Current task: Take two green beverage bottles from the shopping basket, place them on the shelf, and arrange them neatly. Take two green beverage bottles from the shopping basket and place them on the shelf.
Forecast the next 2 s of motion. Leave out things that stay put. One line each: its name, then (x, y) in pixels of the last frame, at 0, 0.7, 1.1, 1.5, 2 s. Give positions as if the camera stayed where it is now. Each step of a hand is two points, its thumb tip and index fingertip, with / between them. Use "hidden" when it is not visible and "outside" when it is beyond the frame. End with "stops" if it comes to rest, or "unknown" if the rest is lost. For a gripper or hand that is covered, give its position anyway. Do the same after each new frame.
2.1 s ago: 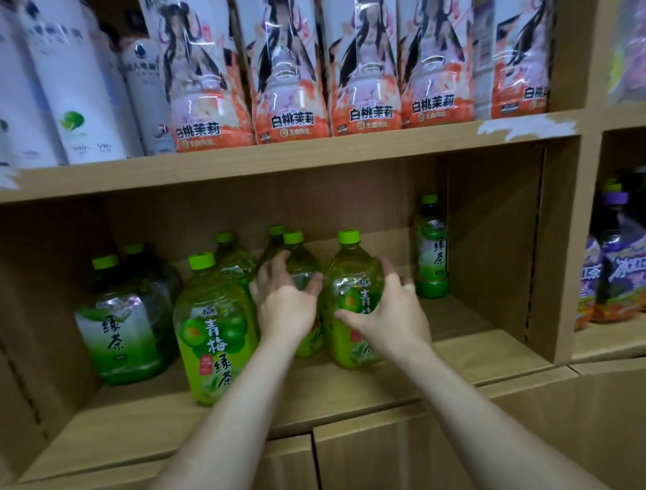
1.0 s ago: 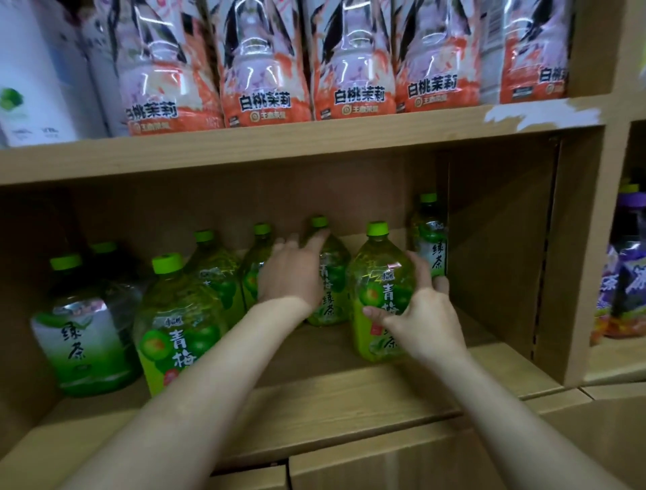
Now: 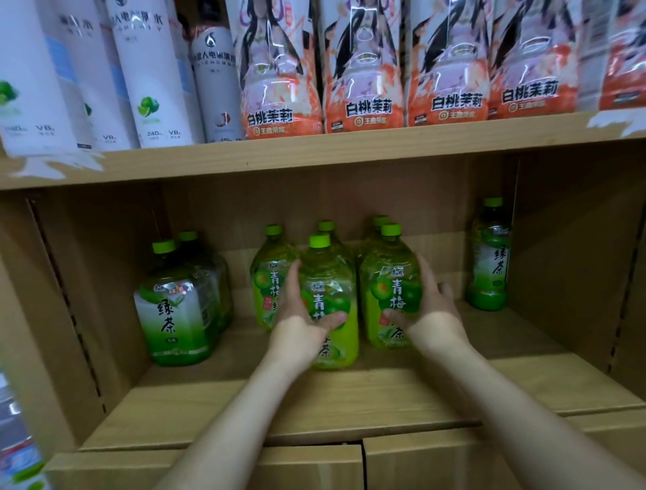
large green plum tea bottle: (327, 301) (336, 290) (333, 293) (333, 293) hidden
left hand: (346, 316)/(300, 258) (345, 321)/(309, 257) (416, 321)/(430, 301) unknown
right hand: (382, 314)/(415, 252) (384, 314)/(418, 251) (485, 384)/(460, 344) unknown

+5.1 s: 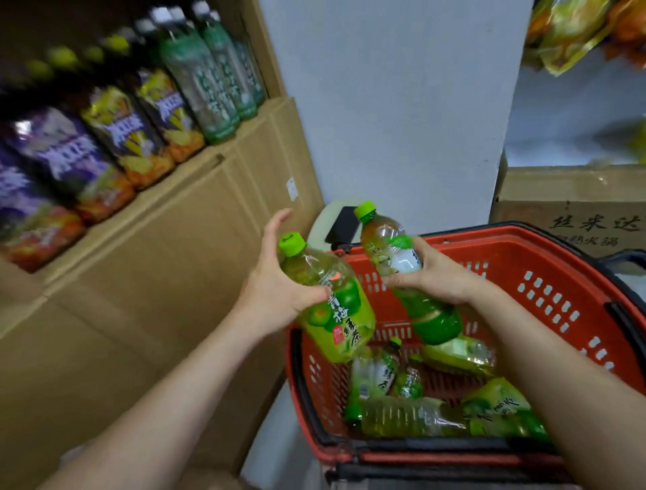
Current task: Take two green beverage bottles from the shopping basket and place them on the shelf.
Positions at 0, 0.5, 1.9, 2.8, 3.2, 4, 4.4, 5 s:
small green tea bottle: (407, 273) outside outside stops
large green plum tea bottle: (330, 301) hidden hidden hidden hidden hidden hidden outside
large green grape tea bottle with pale label: (414, 418) hidden hidden (407, 394) (381, 312) (314, 285) (289, 284) outside
small green tea bottle: (360, 386) (360, 386) (360, 386) (360, 386) (360, 386) (361, 398) (376, 332) (176, 229)
right hand: (381, 281)/(388, 245) outside (253, 341)/(264, 352) (401, 381)/(421, 381) (378, 266)/(372, 290) (340, 389)/(354, 384) (370, 352)/(378, 321) (131, 279)/(151, 201)

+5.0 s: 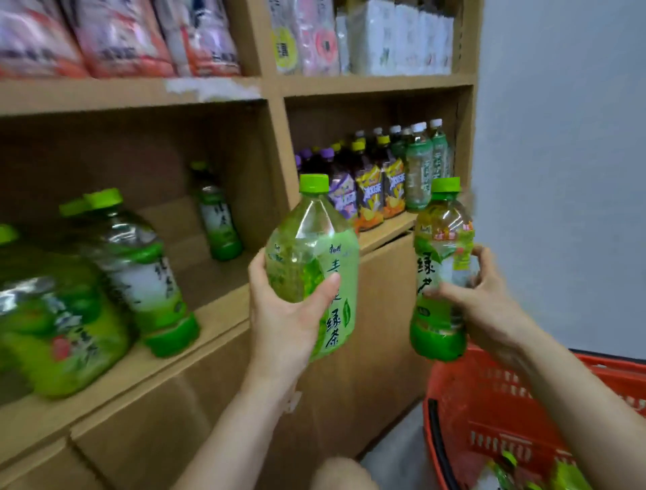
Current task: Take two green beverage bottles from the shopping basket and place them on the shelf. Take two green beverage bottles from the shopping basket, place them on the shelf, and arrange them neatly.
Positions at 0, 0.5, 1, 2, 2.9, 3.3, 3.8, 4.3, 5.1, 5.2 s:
large green grape tea bottle with pale label: (313, 271) outside outside hidden hidden hidden hidden hidden outside outside
small green tea bottle: (442, 271) (177, 248) (164, 267) hidden hidden hidden hidden hidden hidden (199, 254)
small green tea bottle: (497, 475) (497, 475) (497, 475) (497, 475) (506, 477) outside outside (633, 445) (267, 304) (214, 312)
small yellow-green plum tea bottle: outside outside outside outside outside outside outside (537, 384) (86, 307) (23, 321)
left hand: (343, 276)/(284, 243) (12, 304)/outside outside (490, 386)/(503, 394) (544, 477)/(512, 453) (587, 425)/(599, 447) outside/(525, 470) (550, 388)/(512, 319) (163, 304)/(48, 216) (105, 315)/outside
right hand: (423, 293)/(445, 251) (184, 279)/(216, 232) (177, 294)/(207, 254) (576, 397)/(572, 393) (609, 458)/(606, 445) (606, 444)/(632, 421) (609, 453)/(642, 421) (583, 409)/(610, 380) (220, 295)/(248, 254) (174, 311)/(197, 266)

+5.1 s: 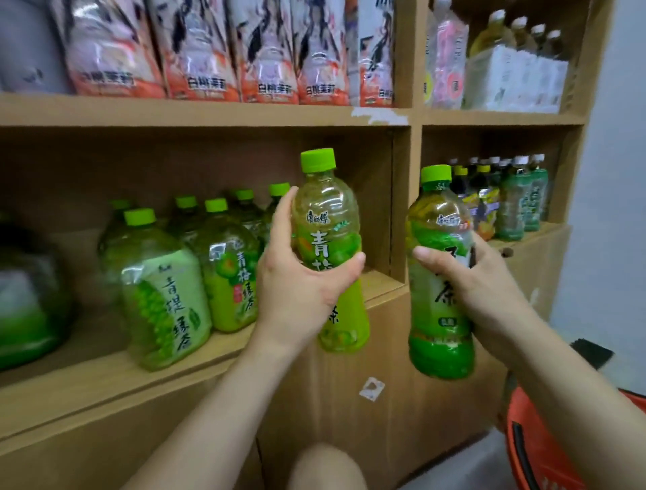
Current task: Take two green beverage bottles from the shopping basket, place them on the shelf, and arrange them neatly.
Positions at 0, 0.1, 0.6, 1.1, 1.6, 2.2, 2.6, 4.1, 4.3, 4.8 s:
small green tea bottle: (277, 207) (277, 207) (277, 207) (277, 207) (277, 207) (277, 207) (277, 207) (277, 207) (301, 235) (323, 228)
large green plum tea bottle: (228, 269) (228, 269) (228, 269) (228, 269) (228, 269) (229, 267) (224, 271) (165, 280) stops
large green grape tea bottle with pale label: (159, 293) (159, 293) (159, 293) (159, 293) (159, 293) (162, 284) (143, 279) (115, 243) stops
small green tea bottle: hidden (331, 243) (331, 243) (331, 243) (331, 243) (331, 243) (331, 243) (328, 246) (327, 249) (375, 239)
small green tea bottle: (441, 275) (406, 272) (200, 287) (31, 313) (30, 306) stops
small yellow-green plum tea bottle: (330, 253) (299, 253) outside outside outside stops
left hand: (365, 262)/(303, 192) (335, 261)/(267, 191) (48, 299)/outside outside outside (188, 295)/(163, 218) (141, 284)/(142, 221) (225, 266)/(218, 224) (317, 272)/(266, 212) (327, 245)/(292, 215)
right hand: (407, 262)/(421, 238) (386, 265)/(388, 240) (154, 296)/(189, 252) outside/(42, 269) (54, 332)/(76, 263) (200, 288)/(193, 221) (189, 289)/(192, 213) (314, 266)/(344, 219) (321, 268)/(333, 235) (373, 249)/(385, 221)

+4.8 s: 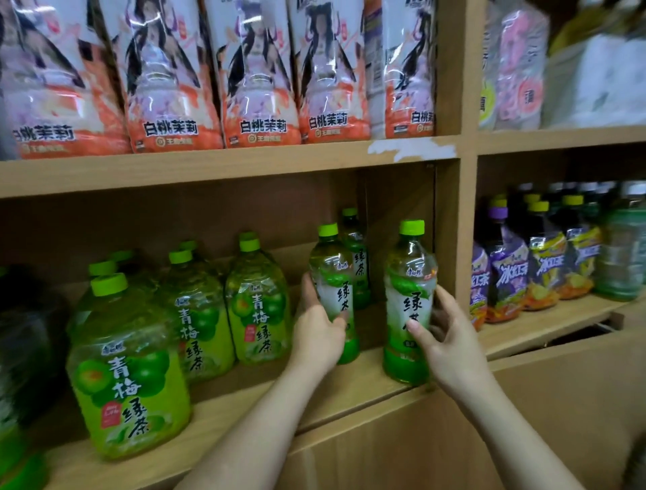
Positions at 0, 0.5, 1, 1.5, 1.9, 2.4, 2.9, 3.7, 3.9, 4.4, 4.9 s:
small green tea bottle: (334, 293) (324, 264) (319, 260) stops
small green tea bottle: (410, 303) (402, 298) (390, 294) (369, 274) (364, 266) (363, 261) (360, 252) stops
small green tea bottle: (14, 450) (14, 450) (14, 450) (14, 450) (14, 450) (14, 450) (14, 450) outside outside (165, 327) (355, 311)
small yellow-green plum tea bottle: outside outside outside outside outside outside outside outside outside outside (268, 300)
left hand: (345, 309)/(303, 269) (327, 279)/(313, 276) (378, 281)/(360, 247) (361, 301)/(347, 268) (336, 308)/(327, 269) (342, 312)/(334, 271) (167, 356)/(183, 309) outside outside outside (315, 330)/(259, 286)
right hand: (405, 323)/(423, 282) (402, 319)/(416, 291) (390, 324)/(409, 302) (371, 304)/(389, 271) (367, 289)/(377, 271) (357, 305)/(356, 269) (240, 328)/(246, 292) outside outside (133, 367)/(173, 317) (342, 332)/(355, 297)

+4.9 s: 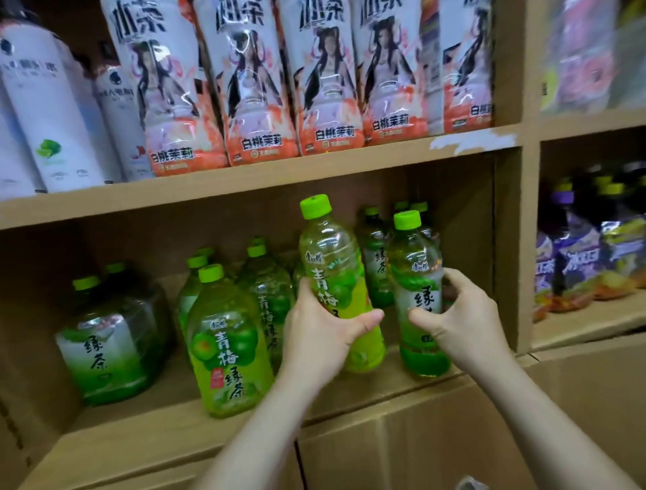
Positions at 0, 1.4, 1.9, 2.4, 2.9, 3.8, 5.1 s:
large green plum tea bottle: (228, 346) (228, 346) (228, 346) (228, 346) (205, 346) (185, 345) hidden
small green tea bottle: (419, 295) (436, 273) (443, 265) (446, 270) stops
small yellow-green plum tea bottle: (340, 285) (391, 264) (391, 265) (391, 265) (391, 265) (391, 265) hidden
left hand: (385, 310)/(330, 273) (402, 294)/(373, 269) (455, 292)/(429, 273) (338, 321)/(314, 280) (241, 355)/(172, 303) (214, 355)/(141, 304) outside
right hand: (407, 314)/(418, 283) (440, 301)/(460, 290) (466, 316)/(464, 290) (413, 311)/(419, 281) (241, 376)/(241, 319) (273, 369)/(266, 322) unknown

